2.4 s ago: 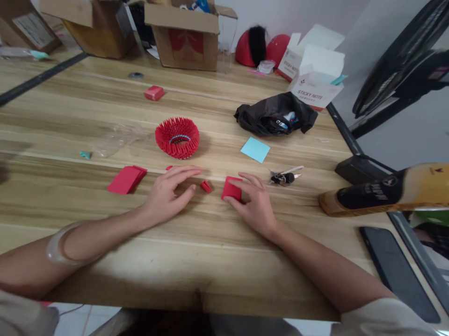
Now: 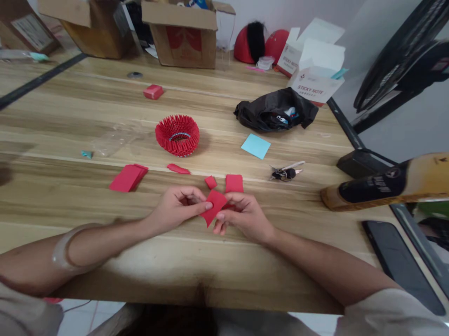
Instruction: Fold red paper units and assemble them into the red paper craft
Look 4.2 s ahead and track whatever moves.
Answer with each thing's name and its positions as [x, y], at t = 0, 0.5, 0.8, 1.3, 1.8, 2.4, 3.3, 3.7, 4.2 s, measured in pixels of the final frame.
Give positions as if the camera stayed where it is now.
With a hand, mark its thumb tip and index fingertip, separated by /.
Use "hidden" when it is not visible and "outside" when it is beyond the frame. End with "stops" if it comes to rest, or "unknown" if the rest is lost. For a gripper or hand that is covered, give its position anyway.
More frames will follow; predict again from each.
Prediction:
left hand: [213, 206]/[207, 210] [211, 208]/[212, 205] [210, 205]/[213, 202] stops
right hand: [215, 217]/[215, 213] [214, 213]/[219, 213] [218, 203]/[217, 211] [218, 203]/[214, 210] [218, 203]/[216, 209] [216, 205]/[217, 215] [219, 202]/[220, 211] [218, 201]/[220, 210] [211, 212]/[215, 219]

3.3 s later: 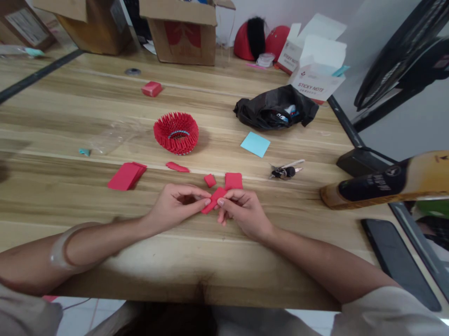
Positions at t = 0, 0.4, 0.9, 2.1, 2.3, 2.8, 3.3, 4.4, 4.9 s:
red paper sheet: [213, 201] [215, 199] [216, 199] [210, 208] [210, 208] [209, 210] [211, 205] stops
left hand: [209, 202]/[213, 201] [209, 202]/[214, 200] [209, 203]/[213, 198] [204, 207]/[206, 210] [204, 206]/[206, 209] [211, 208]/[209, 208] [209, 210]/[210, 208] [209, 208]/[209, 210] [209, 209]/[209, 212]
right hand: [218, 200]/[219, 210] [217, 199]/[219, 209] [210, 210]/[214, 217] [215, 206]/[222, 210] [216, 205]/[220, 209] [211, 216]/[212, 210] [215, 210]/[213, 208] [215, 210]/[216, 209] [216, 212]/[216, 211]

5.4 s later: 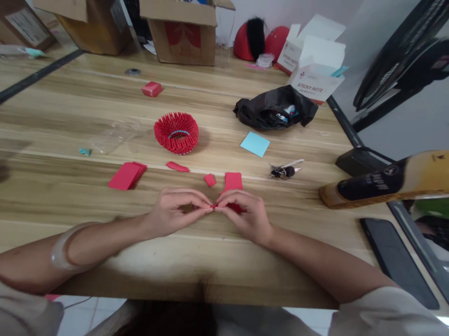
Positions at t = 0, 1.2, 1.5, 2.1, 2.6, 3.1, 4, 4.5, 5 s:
red paper sheet: [214, 206] [211, 209] [209, 215] [210, 215] [211, 208] [214, 208] [214, 204] stops
right hand: [217, 209]/[218, 211] [216, 212]/[212, 210] [214, 215]/[210, 215] [213, 215]/[211, 216] [217, 211]/[216, 209] stops

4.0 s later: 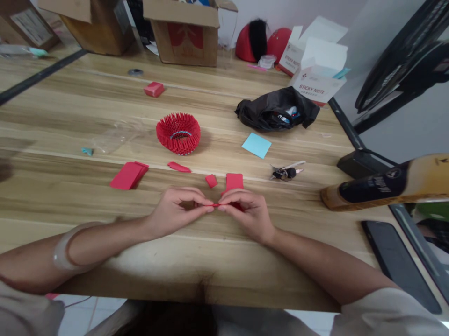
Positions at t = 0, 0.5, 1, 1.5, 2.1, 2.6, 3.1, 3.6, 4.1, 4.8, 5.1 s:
red paper sheet: [215, 205] [216, 204] [216, 204] [216, 200] [207, 200] hidden hidden hidden hidden hidden hidden
red paper sheet: [235, 208] [235, 208] [235, 208] [235, 208] [233, 200] [219, 208] [214, 205] stops
left hand: [212, 209]/[214, 210] [212, 208]/[214, 209] [212, 207]/[211, 211] [211, 202]/[211, 205] [205, 194]/[212, 189] [212, 206]/[211, 211] [211, 203]/[207, 209] [212, 206]/[214, 200] [212, 203]/[215, 199] [213, 204]/[218, 200] [213, 204]/[219, 200]
right hand: [219, 209]/[219, 208] [220, 208]/[220, 208] [220, 206]/[219, 208] [224, 202]/[232, 193] [229, 201]/[219, 198] [226, 204]/[224, 197] [216, 214]/[216, 210] [216, 206]/[219, 209] [221, 195]/[219, 208] [220, 196]/[222, 209] [220, 196]/[223, 209]

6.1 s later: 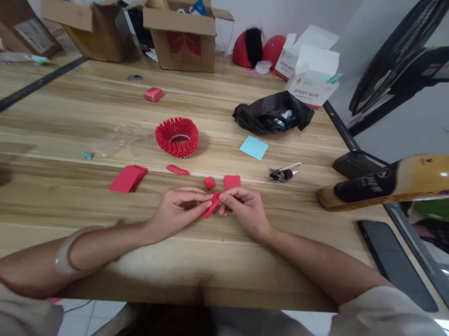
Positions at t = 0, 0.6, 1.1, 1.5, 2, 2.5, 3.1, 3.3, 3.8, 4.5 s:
left hand: [210, 204]/[216, 200] [208, 201]/[213, 198] [208, 199]/[209, 184] [206, 202]/[211, 200] [205, 201]/[205, 204] [209, 207]/[209, 207] [209, 209]/[212, 208] [209, 212]/[214, 207] [211, 208]/[215, 209] [209, 207]/[210, 212]
right hand: [219, 197]/[219, 204] [211, 206]/[213, 214] [210, 209]/[214, 215] [220, 196]/[221, 202] [215, 214]/[214, 216] [212, 215]/[212, 207] [213, 215]/[213, 209] [215, 210]/[215, 206] stops

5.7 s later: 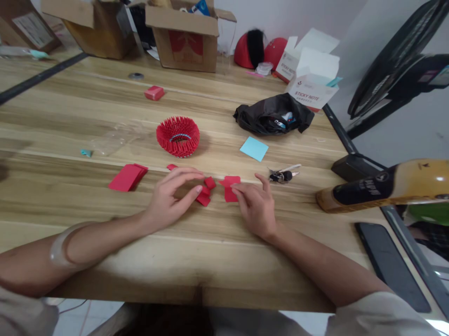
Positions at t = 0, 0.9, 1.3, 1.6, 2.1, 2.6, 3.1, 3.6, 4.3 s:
red paper sheet: [229, 184] [217, 202] [208, 198] [212, 201] [211, 204] [208, 210] [207, 213] [210, 214] [211, 199]
red paper sheet: hidden [212, 214] [226, 229] stops
left hand: [201, 190]/[207, 181] [209, 203]/[210, 202] [203, 192]/[201, 195] [207, 199]/[206, 197] [210, 203]/[209, 198] [206, 199]/[209, 197] [208, 200]/[213, 200] [210, 202]/[211, 203] [208, 200]/[202, 192]
right hand: [236, 192]/[229, 195] [217, 208]/[218, 197] [220, 206]/[223, 206] [218, 206]/[216, 208] [214, 212]/[216, 208] [214, 210]/[214, 204] [213, 213]/[213, 206] [209, 219]/[211, 219] [221, 202]/[217, 208]

